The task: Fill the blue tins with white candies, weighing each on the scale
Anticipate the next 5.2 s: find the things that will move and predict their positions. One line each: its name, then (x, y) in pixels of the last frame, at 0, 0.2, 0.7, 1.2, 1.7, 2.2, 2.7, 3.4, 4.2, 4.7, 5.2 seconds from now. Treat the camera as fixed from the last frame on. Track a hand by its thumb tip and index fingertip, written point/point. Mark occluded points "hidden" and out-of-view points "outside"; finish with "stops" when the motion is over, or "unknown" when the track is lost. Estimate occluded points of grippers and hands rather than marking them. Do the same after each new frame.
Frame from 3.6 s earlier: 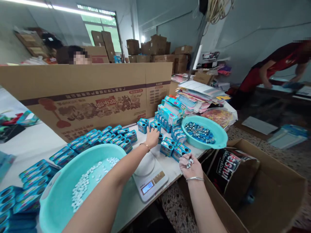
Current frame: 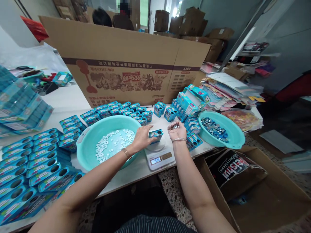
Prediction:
blue tin: (155, 135) (155, 136) (156, 136) (159, 135) (163, 133) (157, 135) (151, 114) (149, 118) stops
blue tin: (178, 134) (178, 134) (178, 134) (178, 134) (178, 134) (178, 134) (178, 134) (178, 129) (155, 135) stops
blue tin: (182, 131) (182, 131) (182, 131) (182, 131) (182, 131) (182, 131) (182, 131) (180, 124) (141, 129) (97, 152) (90, 153)
handful of white candies: (175, 127) (175, 127) (169, 127) (171, 127) (172, 131) (185, 137) (203, 156) (207, 160) (190, 147) hidden hidden
left hand: (156, 138)/(154, 126) (152, 133)/(152, 128) (156, 132)/(155, 134) (163, 126)/(163, 127) (170, 129)/(170, 130) (159, 138)/(162, 126) (156, 118)/(159, 110) (178, 134)/(182, 122) (143, 137)/(144, 121) (102, 150)/(88, 144) (96, 151)/(78, 150)
right hand: (178, 122)/(178, 123) (178, 122)/(177, 123) (171, 122)/(171, 123) (171, 122)/(172, 121) (172, 127)/(174, 126) (186, 131)/(188, 133) (205, 153)/(208, 152) (208, 156)/(211, 155) (191, 142)/(192, 142) (125, 147)/(123, 144) unknown

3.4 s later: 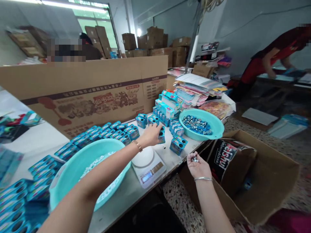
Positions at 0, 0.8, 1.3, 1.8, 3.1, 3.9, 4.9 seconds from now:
blue tin: (160, 137) (140, 149) (140, 149) (140, 149) (140, 149) (140, 149) (140, 131)
blue tin: (161, 131) (115, 153) (69, 196) (59, 200) (68, 198) (95, 179) hidden
handful of white candies: (194, 159) (175, 152) hidden hidden (144, 134) (152, 133) (182, 151)
left hand: (161, 142)/(162, 129) (119, 160)/(119, 142) (77, 190)/(59, 188) (70, 193)/(47, 200) (73, 192)/(52, 195) (100, 179)/(95, 170) (142, 132)/(142, 127)
right hand: (195, 155)/(197, 153) (175, 147)/(175, 147) (111, 173)/(109, 170) unknown

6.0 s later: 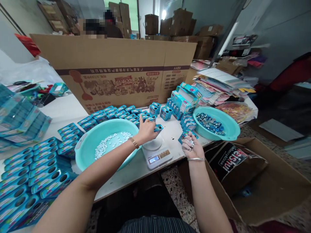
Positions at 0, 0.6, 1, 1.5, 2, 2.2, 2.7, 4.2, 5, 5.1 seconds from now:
blue tin: (156, 129) (152, 134) (152, 134) (153, 132) (155, 129) (155, 131) (152, 135) stops
handful of white candies: (190, 142) (182, 134) (174, 126) (166, 123) (161, 122) (165, 122) (188, 130) (172, 136) (175, 139) (184, 139)
left hand: (157, 131)/(155, 129) (149, 133)/(135, 110) (149, 137)/(138, 116) (158, 136)/(153, 120) (159, 133)/(159, 127) (159, 134)/(157, 126) (146, 133)/(144, 124) (149, 132)/(152, 133) (157, 120)/(158, 123) (150, 122)/(147, 116)
right hand: (190, 134)/(191, 134) (181, 126)/(183, 127) (175, 117)/(174, 119) (169, 113)/(167, 116) (165, 112)/(162, 116) (167, 114)/(167, 117) (188, 123)/(190, 124) (173, 131)/(174, 132) (177, 135)/(178, 134) (186, 135)/(186, 134)

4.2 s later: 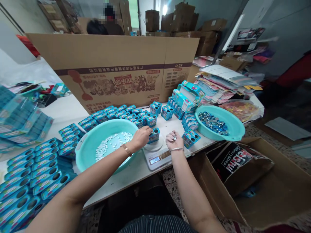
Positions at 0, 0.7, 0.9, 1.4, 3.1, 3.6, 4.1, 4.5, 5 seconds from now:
blue tin: (153, 135) (152, 136) (152, 136) (154, 135) (153, 136) (153, 135) (156, 134) (160, 123) (158, 121)
handful of white candies: (173, 137) (176, 140) (185, 140) (178, 139) (182, 138) (183, 138) (184, 139) (184, 140) (188, 141)
left hand: (149, 133)/(152, 133) (156, 121)/(157, 124) (149, 123)/(147, 117) (154, 138)/(154, 131) (155, 141)/(149, 125) (156, 137)/(148, 113) (158, 138)/(158, 120) (165, 123)/(165, 116) (143, 119)/(133, 105)
right hand: (173, 131)/(175, 132) (178, 136)/(179, 134) (187, 135)/(188, 135) (182, 134)/(182, 135) (186, 134)/(186, 134) (186, 134)/(186, 133) (187, 135)/(187, 133) (187, 134)/(187, 134) (189, 135)/(191, 136)

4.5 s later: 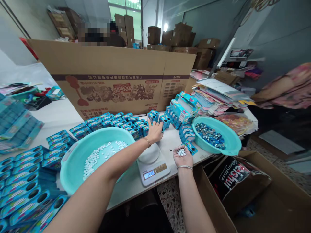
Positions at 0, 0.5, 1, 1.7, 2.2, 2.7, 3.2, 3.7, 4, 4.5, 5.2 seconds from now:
blue tin: (52, 211) (55, 211) (58, 211) (153, 145) (150, 147) (150, 147) (152, 144) (153, 142) (154, 142) (150, 146) (154, 142)
handful of white candies: (181, 152) (185, 154) (168, 153) (186, 162) (188, 161) (176, 153) (165, 135) (159, 133) (162, 133) (168, 132) (161, 133)
left hand: (162, 133)/(163, 126) (140, 129)/(129, 114) (59, 216)/(48, 200) (152, 149)/(154, 136) (131, 157)/(111, 135) (123, 170)/(111, 152) (155, 150)/(150, 134) (157, 144)/(156, 138) (158, 146)/(154, 136) (150, 149)/(145, 135) (157, 146)/(154, 134)
right hand: (184, 146)/(184, 147) (187, 148)/(188, 148) (171, 148)/(171, 147) (186, 154)/(188, 155) (189, 154)/(190, 154) (176, 144)/(178, 147) (167, 128)/(166, 130) (163, 125)/(160, 130) (166, 125)/(164, 129) (169, 126)/(169, 129) (165, 126)/(163, 129)

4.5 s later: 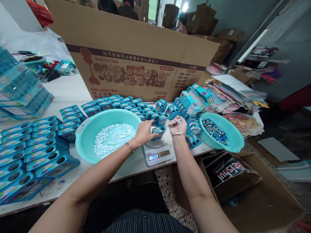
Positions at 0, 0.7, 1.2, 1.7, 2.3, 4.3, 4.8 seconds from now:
blue tin: (158, 132) (162, 128) (161, 129) (161, 129) (159, 133) (172, 124) (170, 125)
handful of white candies: (177, 121) (170, 121) (170, 121) (170, 121) (197, 142) (210, 161) (208, 163)
left hand: (158, 134)/(154, 121) (165, 133)/(162, 122) (164, 132)/(162, 125) (164, 133)/(162, 125) (156, 129)/(153, 115) (184, 122)/(184, 124) (197, 148)/(203, 135)
right hand: (179, 116)/(179, 118) (175, 115)/(173, 118) (174, 115)/(172, 118) (174, 118)/(174, 119) (199, 137)/(201, 139) (212, 154)/(212, 157) (211, 158)/(211, 160)

